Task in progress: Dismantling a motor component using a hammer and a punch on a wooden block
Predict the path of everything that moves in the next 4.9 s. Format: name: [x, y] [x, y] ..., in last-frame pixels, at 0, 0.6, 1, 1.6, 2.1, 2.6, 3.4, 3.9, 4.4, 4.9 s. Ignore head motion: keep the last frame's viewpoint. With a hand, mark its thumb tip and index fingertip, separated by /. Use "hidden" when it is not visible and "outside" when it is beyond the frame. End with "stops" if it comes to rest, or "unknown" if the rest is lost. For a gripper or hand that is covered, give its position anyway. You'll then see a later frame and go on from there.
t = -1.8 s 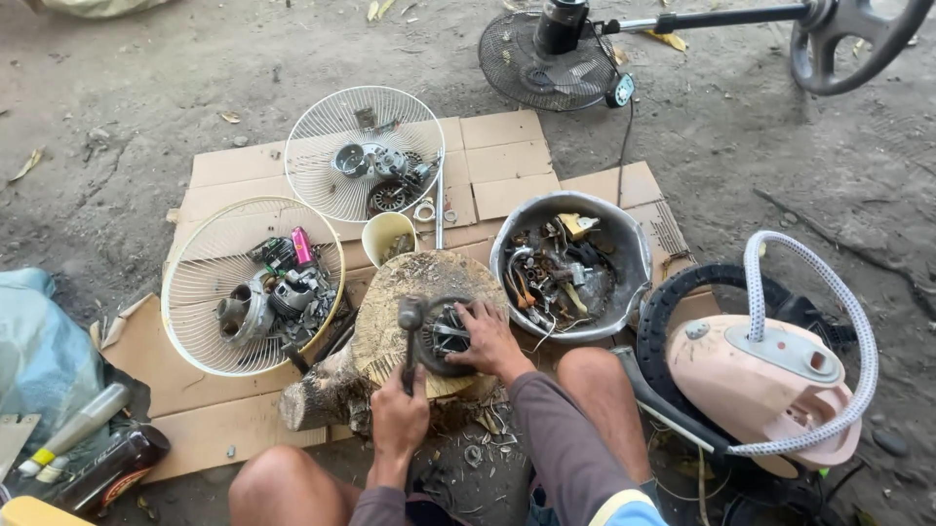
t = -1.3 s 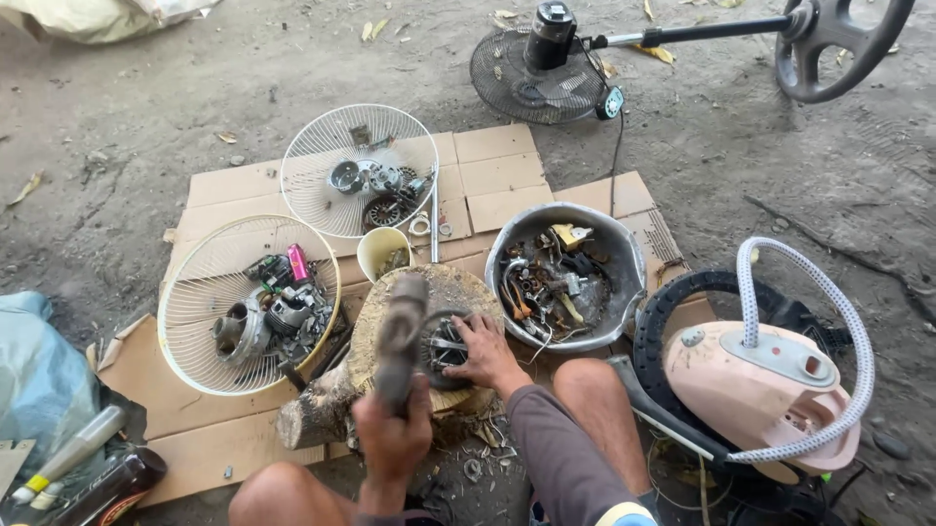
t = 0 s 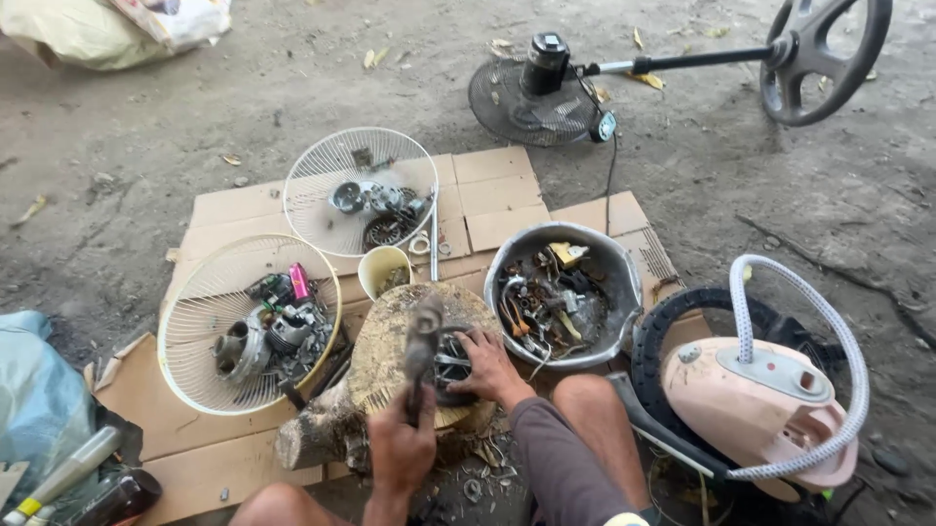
ball-peen hammer: [417, 377] [438, 414] [400, 395] [405, 397] [405, 397] [405, 397] [405, 397] [405, 397] [405, 397] [394, 396]
metal motor component: [455, 361] [466, 372] [456, 356] [461, 355] [457, 353] [470, 351] [469, 351] [471, 349] [467, 353] [462, 355]
left hand: [435, 394]/[438, 394] [438, 413]/[435, 416] [413, 408]/[402, 410] [383, 365]/[363, 340] [387, 391]/[365, 371] [431, 434]/[397, 393] [433, 438]/[403, 393] [436, 441]/[405, 395] [417, 446]/[400, 400] [411, 441]/[382, 397]
right hand: [454, 391]/[459, 333] [452, 384]/[461, 337] [453, 383]/[470, 329] [456, 383]/[473, 329] [453, 385]/[470, 324] [479, 336]/[473, 342] [479, 336]/[478, 352] [464, 345]/[475, 320] [454, 388]/[467, 314] [467, 388]/[473, 325]

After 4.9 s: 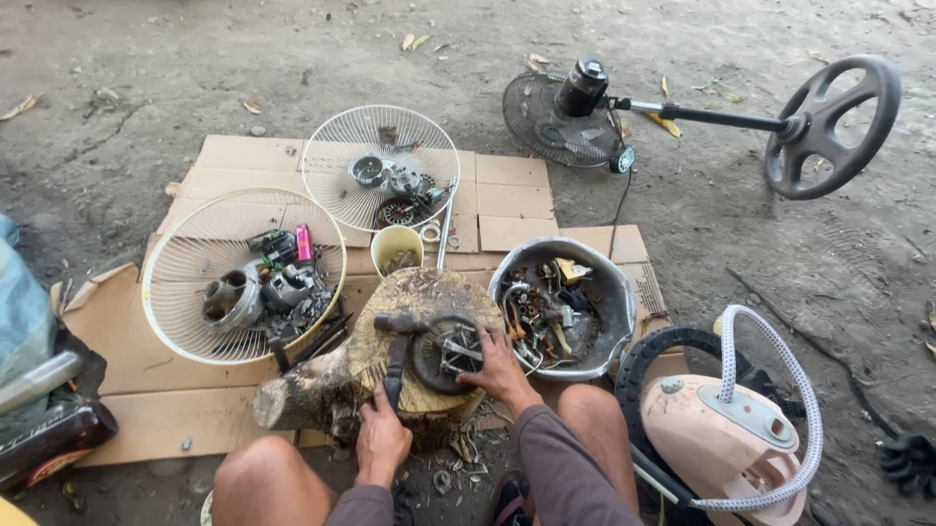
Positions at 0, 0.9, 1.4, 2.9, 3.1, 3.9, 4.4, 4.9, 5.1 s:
ball-peen hammer: [393, 378] [398, 376] [430, 401] [423, 377] [423, 382] [400, 388] [377, 402] [368, 410] [396, 403]
metal motor component: [461, 351] [459, 348] [458, 355] [456, 343] [458, 345] [459, 344] [459, 333] [438, 371] [442, 370]
round dark weight plate: [448, 355] [448, 355] [448, 355] [448, 355] [448, 355] [455, 341] [461, 339] [429, 381] [435, 387]
left hand: [395, 428]/[372, 379] [405, 403]/[395, 390] [428, 421]/[423, 420] [426, 400]/[418, 409] [423, 406]/[420, 414] [407, 413]/[400, 421] [385, 417]/[389, 423] [386, 426]/[385, 437] [407, 425]/[404, 431]
right hand: [461, 383]/[477, 323] [459, 382]/[475, 324] [459, 382]/[468, 323] [461, 371]/[469, 316] [462, 373]/[469, 316] [468, 368]/[470, 313] [461, 366]/[469, 307] [449, 401]/[447, 337] [449, 402]/[458, 338]

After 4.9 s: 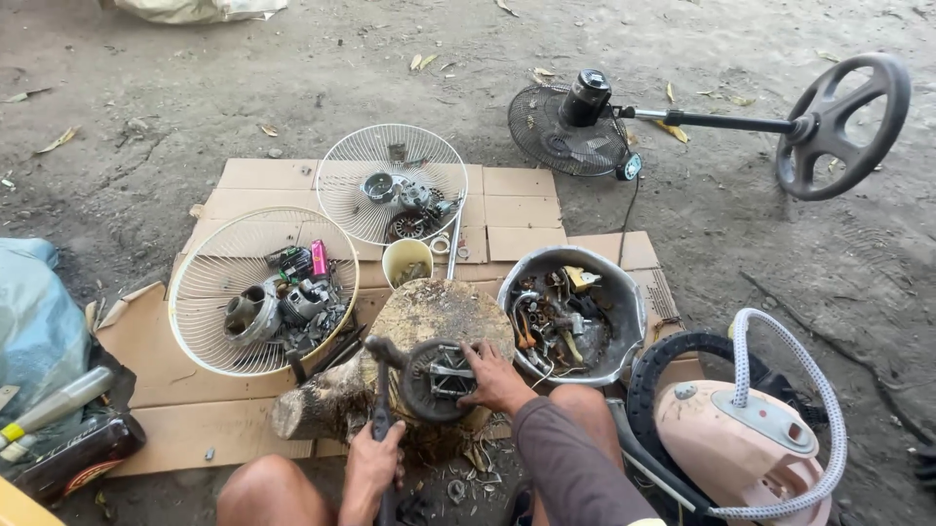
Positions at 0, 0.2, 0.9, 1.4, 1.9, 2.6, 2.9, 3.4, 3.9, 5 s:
ball-peen hammer: [382, 411] [407, 400] [430, 403] [430, 417] [396, 419] [399, 426] [424, 411] [432, 389] [432, 405] [361, 398]
metal motor component: [452, 376] [456, 374] [464, 378] [464, 370] [459, 363] [462, 365] [463, 365] [467, 370] [463, 361] [466, 358]
round dark weight plate: [439, 381] [444, 388] [472, 367] stops
left hand: [402, 428]/[401, 439] [421, 426]/[419, 432] [445, 425]/[440, 423] [432, 432]/[426, 424] [413, 439]/[412, 454] [417, 445]/[417, 454] [436, 431]/[430, 443] [450, 415]/[442, 408] [439, 440]/[433, 434] [453, 392]/[450, 379]
right hand: [463, 404]/[460, 342] [464, 405]/[470, 343] [471, 406]/[476, 345] [470, 394]/[473, 333] [469, 393]/[476, 334] [469, 393]/[473, 335] [465, 392]/[473, 333] [471, 397]/[471, 337] [467, 390]/[468, 335] [465, 392]/[480, 337]

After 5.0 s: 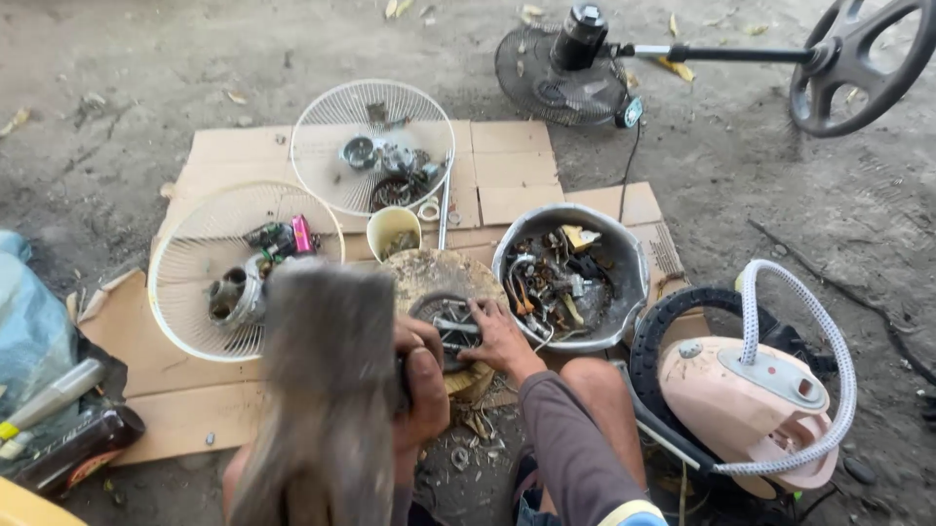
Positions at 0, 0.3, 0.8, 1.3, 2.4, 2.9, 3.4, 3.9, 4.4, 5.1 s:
ball-peen hammer: [336, 383] [403, 366] [420, 358] [325, 372] [394, 383] [396, 379] [392, 376] [415, 369] [422, 363] [402, 378]
metal motor component: [456, 327] [448, 316] [457, 323] [453, 322] [452, 297] [457, 342] [464, 345] [463, 345] [464, 348] [463, 332]
round dark weight plate: [445, 330] [445, 330] [445, 330] [445, 330] [433, 295] [423, 361] [426, 386] [446, 360] stops
left hand: [436, 370]/[432, 356] [420, 388]/[421, 391] [424, 377]/[426, 374] [418, 344]/[421, 344] [400, 401]/[405, 415] [404, 397]/[409, 408] [402, 395]/[406, 405] [424, 386]/[423, 383] [438, 373]/[435, 365] [414, 401]/[414, 417]
right hand: [457, 361]/[470, 304] [457, 353]/[469, 291] [461, 353]/[469, 295] [459, 351]/[469, 296] [438, 322]/[454, 254] [446, 369]/[459, 305] [468, 376]/[474, 311] [468, 375]/[474, 311] [473, 379]/[470, 314] [477, 372]/[475, 315]

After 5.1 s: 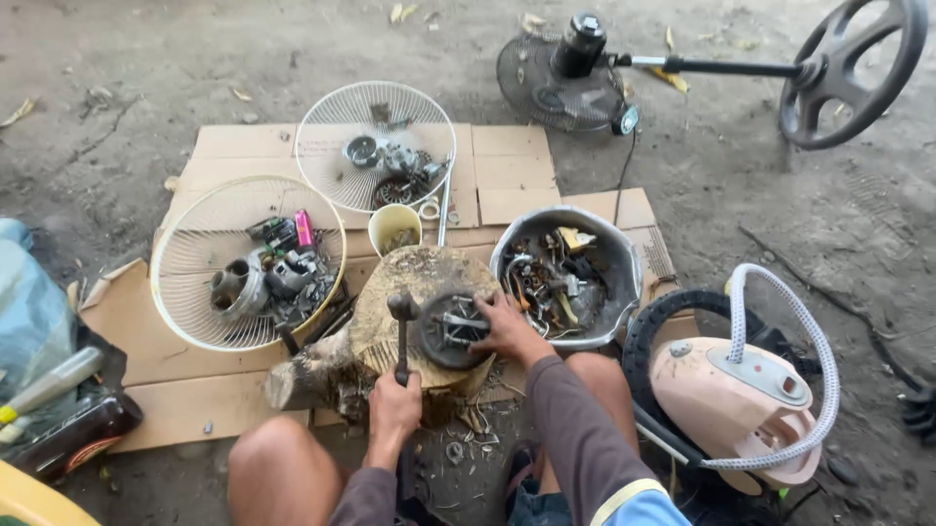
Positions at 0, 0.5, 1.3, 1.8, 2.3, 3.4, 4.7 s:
ball-peen hammer: [402, 362] [400, 368] [410, 346] [394, 375] [393, 377] [429, 353] [409, 365]
metal motor component: [462, 321] [464, 324] [467, 308] [467, 313] [461, 325] [470, 334] [498, 305]
round dark weight plate: [455, 330] [455, 330] [455, 330] [470, 316] [467, 328] [458, 322] [458, 322]
left hand: [413, 384]/[413, 400] [413, 380]/[412, 396] [421, 368]/[422, 379] [401, 389]/[403, 401] [400, 393]/[405, 404] [434, 363]/[433, 364] [415, 384]/[418, 393]
right hand: [474, 361]/[474, 305] [472, 352]/[473, 292] [478, 345]/[478, 286] [469, 340]/[480, 287] [471, 356]/[465, 299] [471, 357]/[476, 299] [509, 319]/[510, 266]

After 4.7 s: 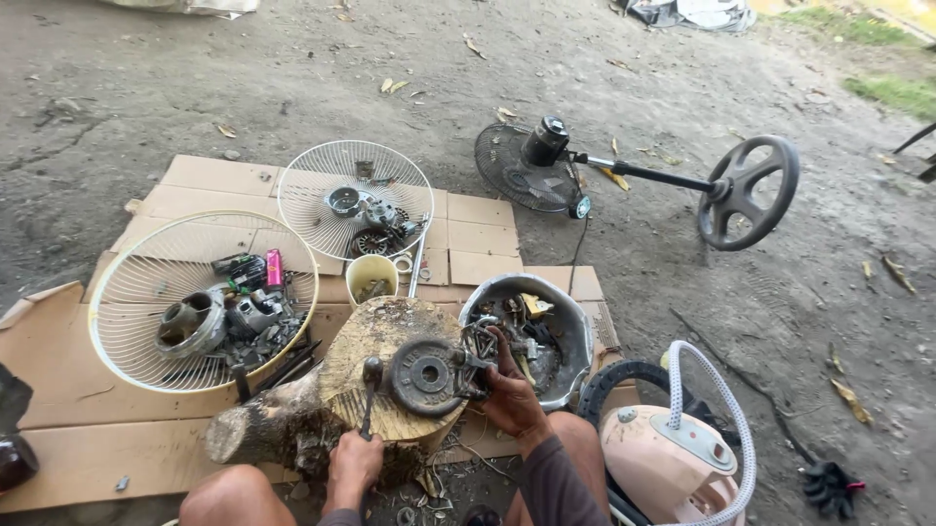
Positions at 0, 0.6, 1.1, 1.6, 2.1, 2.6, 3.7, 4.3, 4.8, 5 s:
ball-peen hammer: [367, 418] [377, 413] [376, 411] [377, 411] [370, 416] [364, 419] [388, 388] [363, 427] [359, 423] [358, 431]
metal motor component: [477, 359] [490, 367] [476, 371] [491, 369] [440, 372] [438, 368] [432, 369] [442, 365] [429, 355] [427, 366]
left hand: [372, 439]/[373, 450] [383, 436]/[380, 442] [382, 433]/[379, 441] [385, 432]/[379, 438] [376, 433]/[373, 440] [373, 434]/[367, 438] [400, 402]/[400, 420] [369, 442]/[373, 453] [369, 438]/[375, 452] [366, 446]/[366, 459]
right hand: [487, 373]/[490, 324] [501, 384]/[507, 332] [487, 396]/[497, 342] [499, 382]/[504, 332] [450, 377]/[462, 340] [439, 401]/[452, 343] [434, 396]/[442, 338] [444, 393]/[450, 335] [431, 381]/[442, 328] [431, 396]/[440, 340]

